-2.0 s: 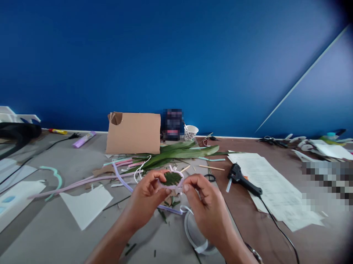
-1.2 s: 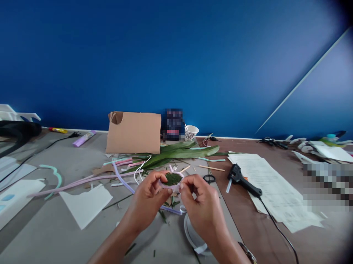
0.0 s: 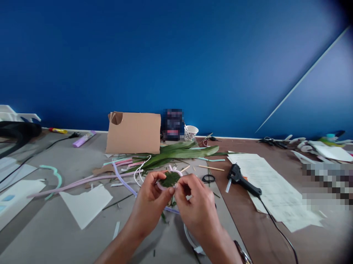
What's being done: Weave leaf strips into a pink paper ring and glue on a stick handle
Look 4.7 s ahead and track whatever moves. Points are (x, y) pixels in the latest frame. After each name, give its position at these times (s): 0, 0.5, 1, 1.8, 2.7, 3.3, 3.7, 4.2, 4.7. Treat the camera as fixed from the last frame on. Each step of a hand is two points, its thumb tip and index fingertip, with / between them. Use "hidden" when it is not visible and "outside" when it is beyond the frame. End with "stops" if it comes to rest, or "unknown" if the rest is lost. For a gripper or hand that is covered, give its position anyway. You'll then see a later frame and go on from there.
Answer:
left hand: (174, 185)/(166, 179) (172, 184)/(163, 178) (174, 185)/(167, 178) (176, 187)/(169, 177) (172, 186)/(171, 171) (168, 184)/(172, 170) (168, 189)/(169, 168) (170, 185)/(170, 167) (163, 185)/(167, 167)
right hand: (182, 186)/(180, 193) (182, 181)/(183, 181) stops

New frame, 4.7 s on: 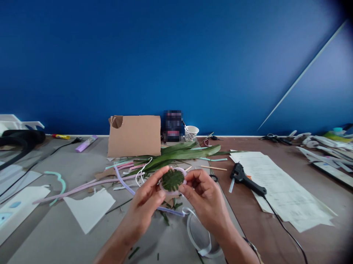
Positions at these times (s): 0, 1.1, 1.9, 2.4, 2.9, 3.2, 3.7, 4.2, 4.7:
left hand: (164, 187)/(168, 169) (172, 189)/(168, 168) (172, 189)/(168, 170) (172, 192)/(169, 172) (173, 187)/(170, 170) stops

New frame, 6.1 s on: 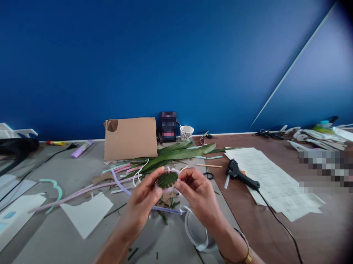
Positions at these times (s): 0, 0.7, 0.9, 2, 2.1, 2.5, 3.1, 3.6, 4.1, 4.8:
right hand: (175, 183)/(178, 181) (173, 187)/(177, 183) (173, 186)/(176, 182) (176, 186)/(171, 187) (174, 185)/(174, 178) (176, 184)/(176, 177) (182, 181)/(179, 170) (173, 190)/(175, 170) (170, 186)/(174, 170) (172, 188)/(176, 179)

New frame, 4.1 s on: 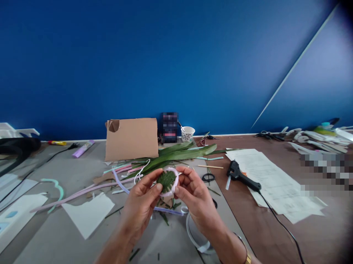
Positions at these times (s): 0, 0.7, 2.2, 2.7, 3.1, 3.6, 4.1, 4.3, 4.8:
pink ring with green leaf: (168, 181) (167, 181) (166, 180) (167, 179) (165, 183) (157, 196) (157, 198) stops
left hand: (164, 183)/(161, 171) (164, 181)/(161, 170) (160, 178)/(160, 170) (160, 176)/(161, 173) (161, 181)/(158, 167) (159, 180)/(155, 184) (159, 182)/(159, 181) (157, 180)/(162, 187) (167, 187)/(163, 193)
right hand: (172, 187)/(176, 170) (174, 189)/(178, 180) (175, 188)/(173, 184) (175, 188)/(174, 183) (174, 189)/(176, 183) (172, 201)/(167, 196) (173, 199)/(169, 197) (173, 199)/(169, 196) (172, 201)/(166, 197)

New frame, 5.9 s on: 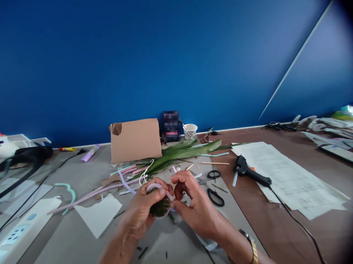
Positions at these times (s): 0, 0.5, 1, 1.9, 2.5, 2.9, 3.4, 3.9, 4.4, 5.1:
left hand: (168, 188)/(166, 192) (168, 189)/(167, 183) (169, 189)/(159, 182) (166, 189)/(162, 184) (167, 190)/(162, 188) (168, 189)/(161, 190) (167, 188)/(162, 187) (174, 196)/(170, 190) (179, 203)/(173, 194) (168, 189)/(161, 185)
right hand: (177, 201)/(171, 185) (177, 203)/(168, 184) (178, 202)/(170, 184) (176, 203)/(168, 200) (175, 202)/(170, 199) (175, 203)/(174, 189) (175, 206)/(172, 187) (171, 212)/(169, 177) (175, 221)/(165, 182) (165, 209)/(169, 173)

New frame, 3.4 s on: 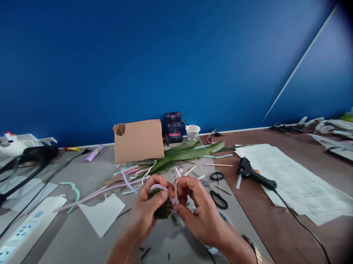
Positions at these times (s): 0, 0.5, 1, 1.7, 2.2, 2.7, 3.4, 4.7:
pink ring with green leaf: (162, 202) (165, 203) (168, 207) (162, 204) (161, 201) (157, 201) (149, 194) (168, 189)
left hand: (170, 189)/(165, 188) (177, 197)/(173, 191) (183, 204)/(176, 195) (172, 190)/(164, 186) (165, 186)/(160, 184) (162, 183)/(155, 183) (152, 176)/(147, 180) (154, 176)/(165, 174)
right hand: (179, 207)/(175, 188) (175, 213)/(172, 178) (178, 223)/(168, 183) (168, 210)/(172, 174) (176, 201)/(178, 175) (174, 209)/(163, 198) (165, 218)/(152, 214) (175, 196)/(174, 197)

